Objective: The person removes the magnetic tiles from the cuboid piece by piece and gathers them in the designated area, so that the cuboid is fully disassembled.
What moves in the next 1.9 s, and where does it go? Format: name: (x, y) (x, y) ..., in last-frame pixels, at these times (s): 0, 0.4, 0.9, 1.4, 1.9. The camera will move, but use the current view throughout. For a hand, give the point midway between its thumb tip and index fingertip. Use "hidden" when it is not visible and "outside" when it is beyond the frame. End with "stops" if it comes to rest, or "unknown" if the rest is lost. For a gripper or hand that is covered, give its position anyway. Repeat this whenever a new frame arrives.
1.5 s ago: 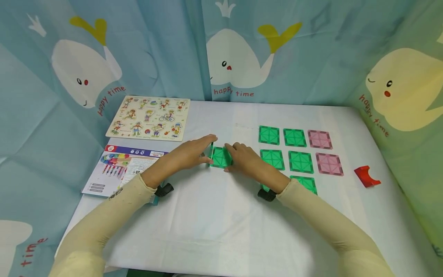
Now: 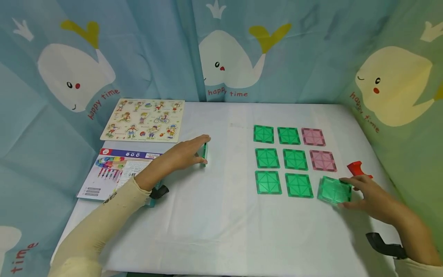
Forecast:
right hand: (348, 193) (344, 193) (298, 163) (222, 158) unknown

